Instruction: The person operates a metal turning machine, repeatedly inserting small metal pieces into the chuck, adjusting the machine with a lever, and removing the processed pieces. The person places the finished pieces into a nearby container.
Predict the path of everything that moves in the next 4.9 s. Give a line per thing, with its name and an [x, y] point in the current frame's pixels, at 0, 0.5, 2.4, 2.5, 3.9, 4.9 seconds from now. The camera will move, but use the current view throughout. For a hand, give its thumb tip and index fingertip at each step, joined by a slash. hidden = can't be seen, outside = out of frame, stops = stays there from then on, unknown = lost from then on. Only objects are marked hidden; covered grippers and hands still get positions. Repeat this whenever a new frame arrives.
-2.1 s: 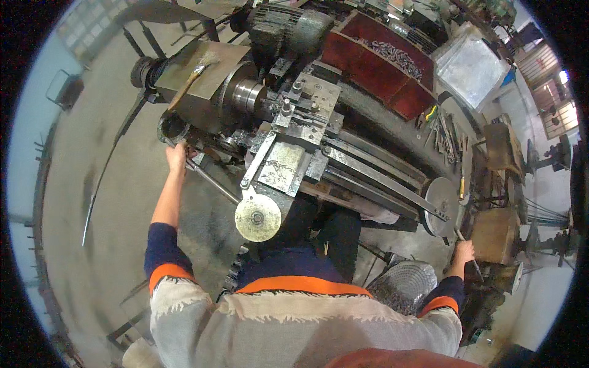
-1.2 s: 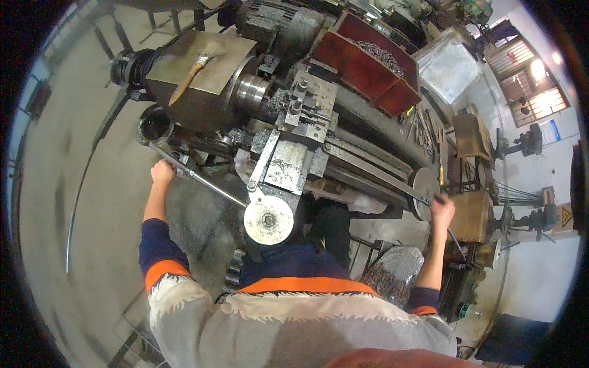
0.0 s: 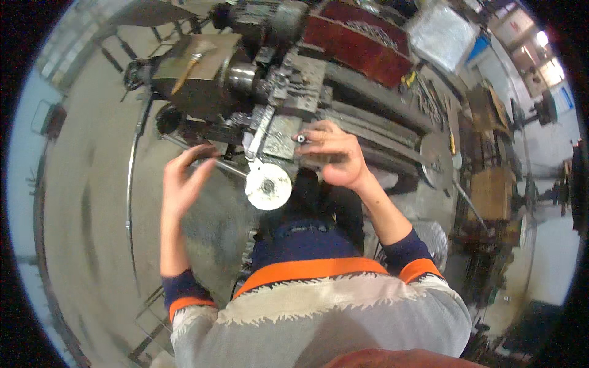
small hollow metal cylinder: [301, 139] [345, 179] [396, 179] [399, 182] hidden hidden
left hand: [210, 163]/[209, 148] [340, 185]/[349, 176] [187, 83]/[179, 73] [189, 83]/[181, 72] [200, 137]/[198, 133] [309, 153]/[303, 159]
right hand: [319, 173]/[304, 150] [363, 219]/[341, 189] [397, 188]/[396, 178] [396, 187]/[395, 177] [388, 248]/[392, 246] [322, 200]/[323, 185]

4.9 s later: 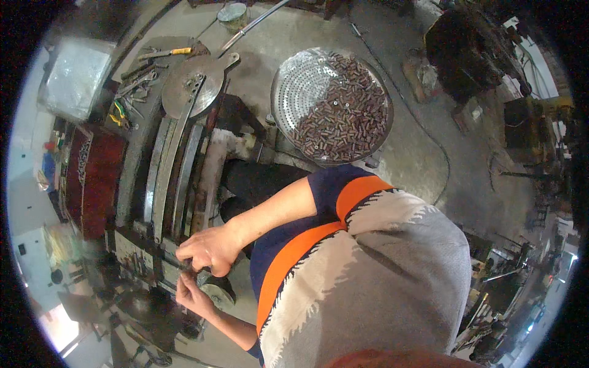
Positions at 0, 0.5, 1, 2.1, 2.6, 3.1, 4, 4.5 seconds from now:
long curved steel clamping lever: [198, 359] [198, 359] [198, 359] [220, 358] outside outside outside outside
small hollow metal cylinder: [187, 268] [203, 261] [195, 240] hidden hidden hidden hidden [153, 243]
left hand: [181, 275]/[189, 272] [192, 272]/[196, 273] [194, 306]/[183, 300] [252, 363]/[250, 365] outside outside [227, 342]/[223, 346] [218, 316]/[218, 317]
right hand: [218, 269]/[205, 267] [219, 269]/[207, 269] [187, 277]/[180, 286] [146, 281]/[143, 276] [145, 279]/[143, 277] [141, 274]/[137, 270] [135, 272]/[127, 278] [205, 107]/[192, 104]

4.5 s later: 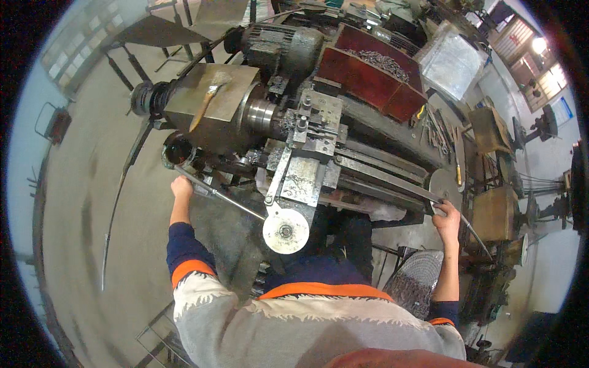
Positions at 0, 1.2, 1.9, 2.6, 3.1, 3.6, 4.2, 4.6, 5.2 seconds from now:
steel feed lever with brass disc: [221, 195] [229, 200] [233, 203] [220, 204] [215, 241] [217, 235] [210, 246] stops
steel feed lever with large grey disc: [476, 236] [454, 250] [450, 258] [468, 252] [451, 259] [450, 258] [472, 239] [473, 243] [473, 243]
lathe tool carriage: [316, 124] [315, 123] [313, 123] [305, 124] [317, 139] [325, 139] [330, 137] [312, 142] [312, 142]
left hand: [188, 184]/[186, 182] [189, 162]/[191, 166] [191, 163]/[193, 165] [173, 176]/[172, 177] [163, 239]/[162, 237] [162, 231]/[160, 229] [155, 235]/[152, 237] [194, 186]/[187, 177] [196, 187]/[191, 183]
right hand: [437, 215]/[438, 203] [451, 257]/[456, 253] [446, 271]/[449, 274] [463, 245]/[466, 247] [447, 266]/[450, 270] [444, 264]/[449, 266] [463, 235]/[471, 233] [439, 249]/[450, 240] [430, 177]/[432, 163]

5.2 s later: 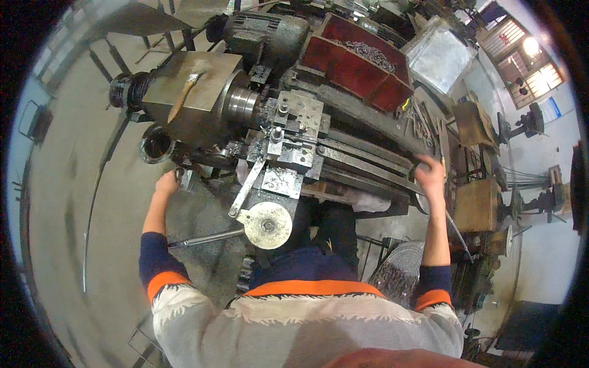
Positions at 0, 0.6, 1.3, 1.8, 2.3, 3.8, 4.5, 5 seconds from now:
long curved steel clamping lever: [98, 179] [112, 202] [96, 184] stops
steel feed lever with large grey disc: [458, 234] [458, 234] [458, 234] [458, 234] [458, 234] [458, 234] [446, 242] [433, 245]
small hollow metal cylinder: hidden hidden [294, 140] [267, 151] [260, 113] hidden hidden hidden
left hand: [176, 180]/[172, 176] [121, 224]/[112, 231] [280, 139]/[293, 152] [258, 154]/[253, 160] [112, 230]/[109, 232] [167, 178]/[166, 170] [144, 230]/[144, 229] [137, 212]/[137, 209]
right hand: [417, 170]/[418, 156] [261, 112]/[264, 107] [311, 176]/[293, 152] [289, 160]/[277, 152] [265, 114]/[264, 110] [426, 190]/[426, 180] [441, 237]/[444, 237] [428, 248]/[430, 249]

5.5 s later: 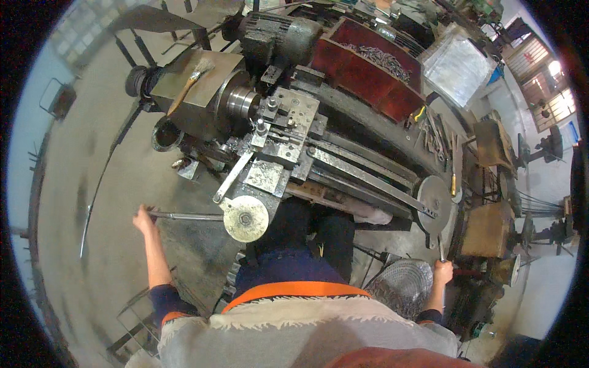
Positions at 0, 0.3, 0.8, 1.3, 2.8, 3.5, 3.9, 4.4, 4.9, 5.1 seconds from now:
long curved steel clamping lever: [106, 164] [106, 164] [106, 164] [106, 164] [106, 164] [106, 164] [106, 164] [120, 172] [128, 164] [126, 165]
steel feed lever with brass disc: [184, 216] [197, 185] [200, 183] [199, 181] [194, 177] stops
steel feed lever with large grey disc: [443, 262] [450, 261] [435, 263] [462, 251] hidden hidden hidden [466, 257] stops
lathe tool carriage: [285, 126] [292, 114] stops
left hand: [142, 201]/[144, 200] [165, 153]/[168, 155] [170, 142]/[170, 143] [172, 143]/[173, 143] [167, 190]/[166, 187] [159, 187]/[160, 184] [120, 176]/[117, 170] [117, 202]/[112, 213] [137, 189]/[124, 184] [185, 166]/[180, 152]
right hand: [439, 261]/[443, 265] [446, 256]/[451, 259] [430, 268]/[433, 271] [456, 244]/[462, 246] [264, 109]/[263, 96] [284, 116]/[284, 109] [271, 115]/[269, 108] [255, 114]/[261, 106] [361, 81]/[364, 71] [373, 121]/[378, 97]

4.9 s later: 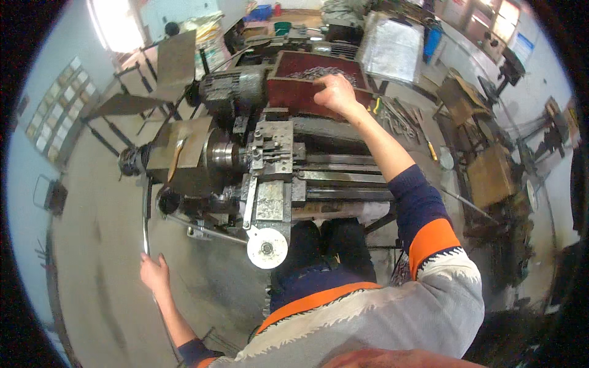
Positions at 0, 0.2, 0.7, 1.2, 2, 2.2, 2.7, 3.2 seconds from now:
small hollow metal cylinder: hidden hidden hidden hidden hidden hidden [406, 225] [369, 230]
left hand: [159, 255]/[146, 254] [198, 223]/[190, 212] [214, 214]/[213, 206] [212, 209]/[207, 200] [215, 205]/[211, 200] [215, 210]/[213, 204] [361, 218]/[356, 214] [370, 227]/[363, 233]
right hand: [317, 102]/[316, 93] [338, 130]/[335, 109] [436, 257]/[438, 256] [420, 274]/[420, 271] [417, 271]/[419, 269] [425, 267]/[426, 266] [426, 251]/[404, 233] [378, 254]/[373, 237]

